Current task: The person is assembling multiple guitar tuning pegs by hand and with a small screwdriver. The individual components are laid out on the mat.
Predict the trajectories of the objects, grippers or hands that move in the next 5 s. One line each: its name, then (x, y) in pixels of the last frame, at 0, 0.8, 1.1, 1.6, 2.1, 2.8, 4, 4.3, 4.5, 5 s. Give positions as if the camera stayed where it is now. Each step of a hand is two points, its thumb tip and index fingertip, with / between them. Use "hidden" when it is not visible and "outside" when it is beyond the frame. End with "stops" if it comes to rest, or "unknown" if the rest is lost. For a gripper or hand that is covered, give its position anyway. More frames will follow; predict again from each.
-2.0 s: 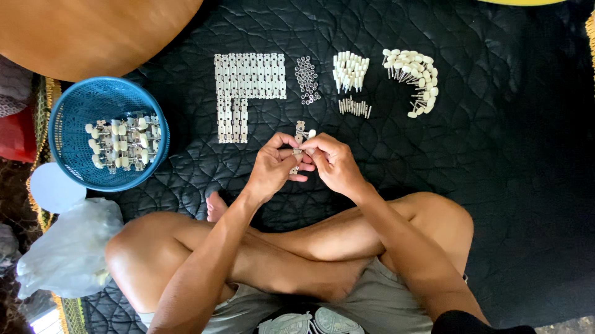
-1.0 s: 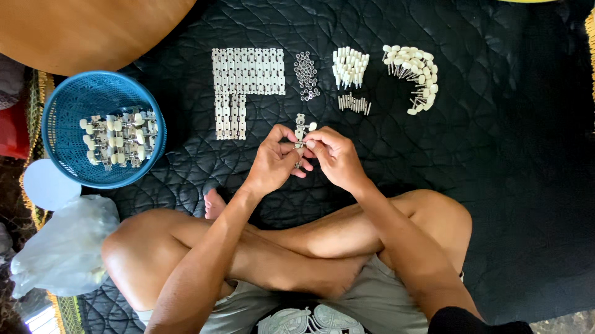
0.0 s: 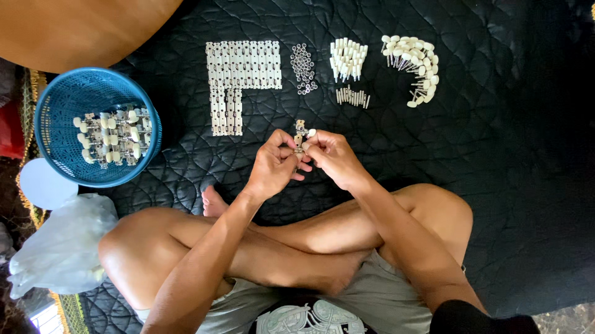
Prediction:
metal tuner plate with cream knobs: (298, 145) (299, 137) (298, 136) (299, 136) (291, 134) (291, 134) (289, 135) (287, 134) (290, 132) (294, 136)
small metal post: hidden hidden hidden hidden hidden hidden hidden (348, 97) (320, 112) hidden
left hand: (300, 155)/(297, 148) (299, 146)/(304, 130) (300, 146)/(302, 128) (300, 148)/(302, 129) (296, 144)/(297, 128) (295, 144)/(297, 129) (293, 146)/(300, 132) (290, 145)/(293, 129) (294, 144)/(295, 131) (298, 146)/(298, 127)
right hand: (303, 145)/(303, 150) (308, 138)/(306, 140) (310, 137)/(307, 139) (308, 133)/(305, 146) (304, 139)/(300, 132) (306, 132)/(303, 138) (347, 97)/(348, 87) (347, 98)/(349, 95) (327, 108)/(329, 101) (298, 131)/(299, 129)

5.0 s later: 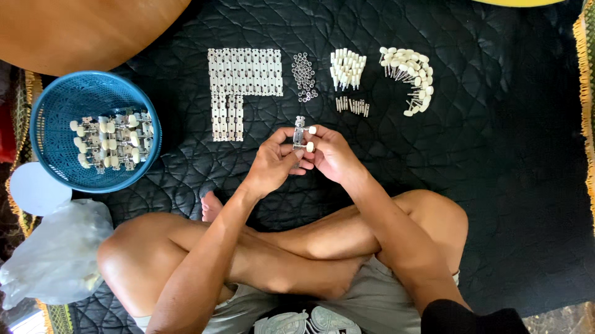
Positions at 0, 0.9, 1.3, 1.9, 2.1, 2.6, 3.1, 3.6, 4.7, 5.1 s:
metal tuner plate with cream knobs: (298, 142) (291, 139) (288, 141) (283, 138) (285, 136) (289, 132) (282, 129) stops
tuning key with cream knob: (308, 147) (302, 142) (299, 142) (292, 140) (294, 139) (299, 135) (291, 132) stops
left hand: (302, 151)/(303, 133) (296, 147)/(296, 133) (293, 148)/(288, 137) (286, 145)/(284, 134) (286, 144)/(285, 132) (291, 140)/(289, 128) (284, 137)/(280, 125) stops
right hand: (302, 137)/(303, 135) (302, 134)/(295, 134) (293, 143)/(287, 136) (305, 123)/(302, 121) (322, 91)/(323, 88) (316, 97)/(317, 93) (319, 93)/(322, 94) (284, 125)/(284, 126) (281, 127)/(279, 128) (298, 115)/(294, 115)

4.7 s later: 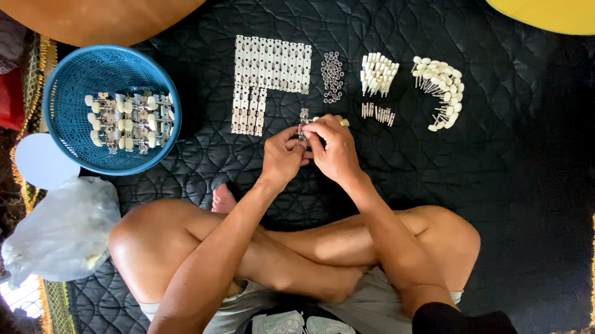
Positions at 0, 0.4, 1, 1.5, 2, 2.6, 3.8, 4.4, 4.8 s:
American-flag screwdriver: (339, 159) (339, 159) (343, 137) (331, 144) stops
tuning key with cream knob: (310, 136) (309, 136) (305, 135) (306, 136) (307, 136) (304, 134) (300, 130) stops
left hand: (304, 142)/(304, 129) (302, 142)/(301, 130) (297, 141)/(295, 129) (299, 141)/(296, 129) (299, 142)/(297, 130) (294, 140)/(290, 122) (289, 138)/(285, 115) stops
right hand: (306, 131)/(304, 133) (326, 122)/(322, 121) (343, 154)/(348, 143) (336, 153)/(331, 139) (334, 151)/(330, 140) (331, 154)/(328, 143) (335, 154)/(334, 149) (334, 151)/(331, 145) (334, 149)/(336, 141)

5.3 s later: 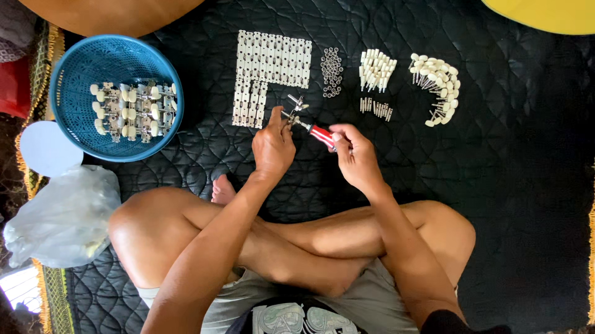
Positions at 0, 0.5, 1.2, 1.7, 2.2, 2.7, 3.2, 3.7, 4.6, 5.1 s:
right hand: (335, 135)/(329, 130) (335, 136)/(336, 128) (335, 135)/(326, 137) (330, 139)/(333, 129) (326, 150)/(337, 129) (328, 149)/(339, 130) (325, 152)/(338, 132) (328, 147)/(335, 133) (319, 153)/(330, 138) (324, 145)/(326, 136)

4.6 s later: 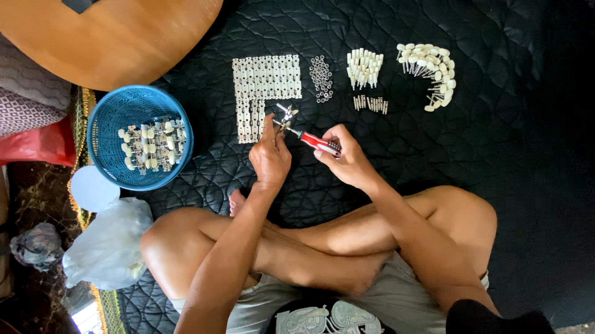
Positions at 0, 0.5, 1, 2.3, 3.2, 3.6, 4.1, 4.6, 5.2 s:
right hand: (316, 156)/(325, 139) (319, 147)/(321, 138) (327, 138)/(320, 141) (315, 152)/(321, 139) (315, 148)/(316, 143) (316, 147)/(313, 142) (317, 146)/(317, 139) (322, 141)/(312, 140) (318, 145)/(313, 143)

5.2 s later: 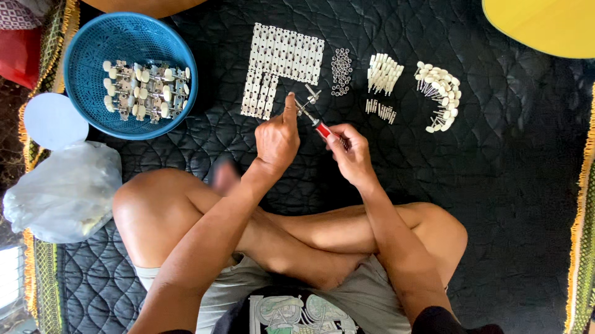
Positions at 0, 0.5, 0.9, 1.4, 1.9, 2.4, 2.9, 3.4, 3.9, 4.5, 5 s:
metal tuner plate with cream knobs: (302, 108) (301, 109) (303, 110) (300, 110) (302, 112) (305, 113) (307, 113) (324, 126) stops
American-flag screwdriver: (324, 132) (326, 131) (326, 138) (322, 135) (325, 138) (331, 144) (338, 139) (352, 139) stops
tuning key with cream knob: (301, 111) (300, 112) (302, 113) (300, 113) (303, 115) (308, 116) (314, 121) (331, 131) stops
left hand: (293, 114)/(289, 94) (292, 116)/(288, 94) (295, 115)/(289, 94) (294, 118)/(290, 95) (295, 121)/(292, 96) (297, 123)/(296, 98) (304, 121)/(307, 104) (327, 136)/(330, 120) (329, 137)/(332, 123) stops
right hand: (331, 136)/(325, 133) (328, 135)/(330, 131) (331, 130)/(324, 143) (329, 134)/(325, 135) (321, 141)/(326, 131) (330, 134)/(330, 142) (331, 146)/(337, 131) (337, 135)/(339, 136) (338, 134)/(341, 132) (336, 136)/(338, 133) (338, 132)/(336, 135)

